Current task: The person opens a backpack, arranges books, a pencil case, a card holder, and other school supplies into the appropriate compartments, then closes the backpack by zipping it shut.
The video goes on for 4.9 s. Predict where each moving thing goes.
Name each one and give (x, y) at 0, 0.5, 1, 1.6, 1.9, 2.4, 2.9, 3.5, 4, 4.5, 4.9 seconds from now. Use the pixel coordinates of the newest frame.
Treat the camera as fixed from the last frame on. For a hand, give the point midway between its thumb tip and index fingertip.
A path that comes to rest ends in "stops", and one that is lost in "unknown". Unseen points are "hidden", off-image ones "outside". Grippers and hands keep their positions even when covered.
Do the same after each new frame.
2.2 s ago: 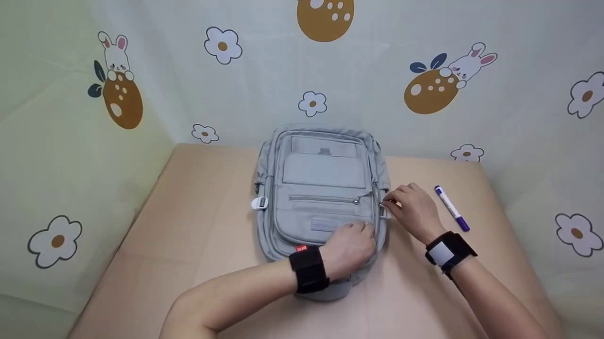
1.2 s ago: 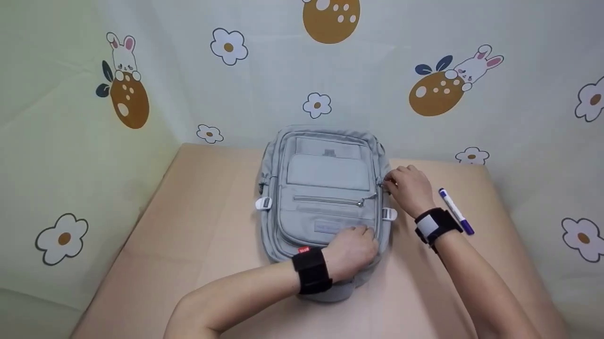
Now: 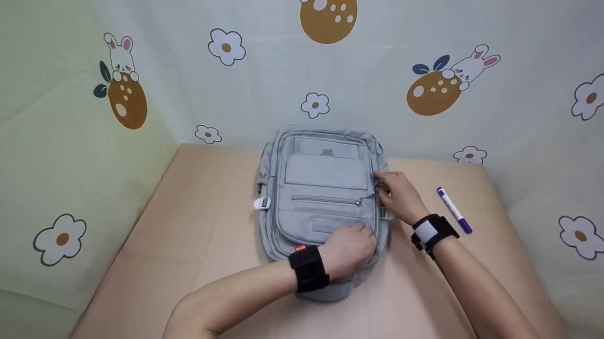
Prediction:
left hand: (364, 249) (363, 248) (363, 248) (363, 248) (364, 249) (344, 243) (334, 238) (335, 237) (336, 237) (321, 238) (306, 237)
right hand: (373, 183) (380, 191) (373, 198) (378, 206) (379, 218) (379, 218) (378, 219) (380, 231) (374, 242) stops

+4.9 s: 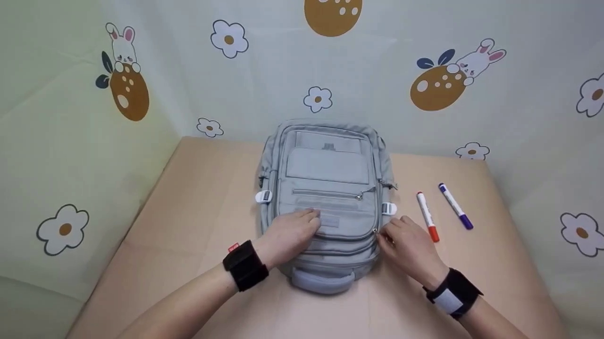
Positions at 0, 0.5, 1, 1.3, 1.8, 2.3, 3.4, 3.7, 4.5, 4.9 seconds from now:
left hand: (307, 231) (309, 230) (307, 233) (297, 229) (286, 226) (286, 227) (287, 229) (286, 229) (312, 250) (299, 245)
right hand: (375, 239) (362, 250) (350, 254) (352, 254) (351, 253) (332, 254) (342, 243) stops

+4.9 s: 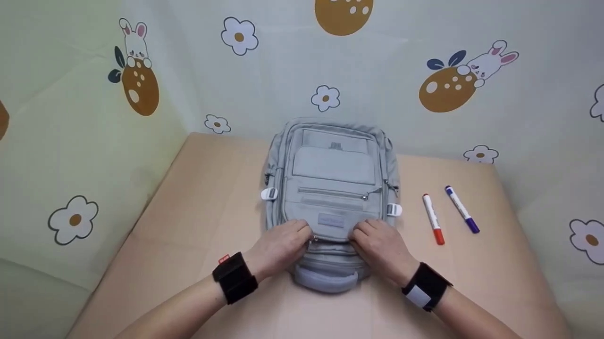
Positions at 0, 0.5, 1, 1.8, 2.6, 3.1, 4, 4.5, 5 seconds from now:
left hand: (303, 242) (290, 239) (284, 239) (287, 240) (268, 216) (269, 218) (268, 210) (270, 186) (272, 183)
right hand: (348, 240) (348, 239) (348, 240) (323, 237) (324, 237) (311, 234) (299, 228) (298, 229) (306, 230)

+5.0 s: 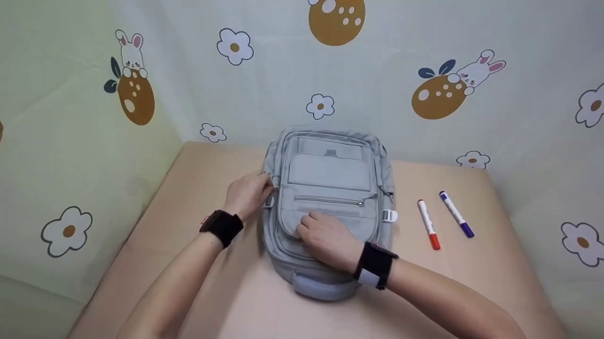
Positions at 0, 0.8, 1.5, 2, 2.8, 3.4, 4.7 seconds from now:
white marker with red cap: (428, 224) (428, 224) (428, 224) (428, 224) (428, 224) (428, 219) (355, 190)
left hand: (268, 191) (278, 205) (292, 203) (292, 183) (291, 171) (291, 169) (296, 166)
right hand: (303, 237) (358, 242) (370, 205) (382, 191) (427, 216) (427, 228) (358, 203)

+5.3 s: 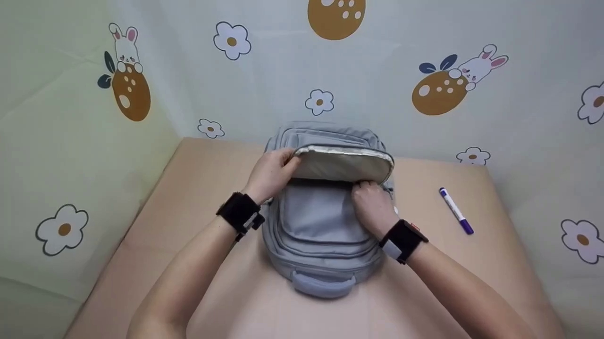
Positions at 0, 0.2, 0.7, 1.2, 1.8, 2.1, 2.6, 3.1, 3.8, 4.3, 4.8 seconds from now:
white marker with purple cap: (456, 210) (456, 210) (456, 210) (456, 210) (455, 208) (456, 207) (449, 189) (403, 175) (334, 204) (334, 203) (333, 192)
right hand: (357, 197) (358, 196) (407, 197) (455, 199) (457, 222) (457, 222) (449, 202) (407, 185) (344, 211) (346, 213) (339, 204)

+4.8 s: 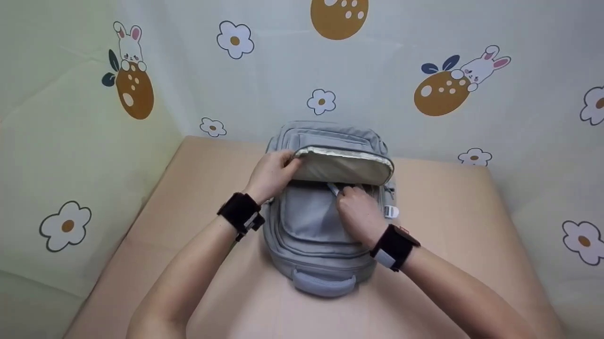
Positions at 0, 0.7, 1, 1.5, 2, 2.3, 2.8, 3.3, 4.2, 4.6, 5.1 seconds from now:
left hand: (293, 167) (291, 167) (291, 169) (294, 173) (294, 189) (290, 204) (289, 219) (287, 224) (274, 186) stops
right hand: (341, 203) (331, 196) (354, 172) (382, 175) (382, 198) (378, 215) (369, 235) (364, 239) (306, 207) (289, 206) (287, 209)

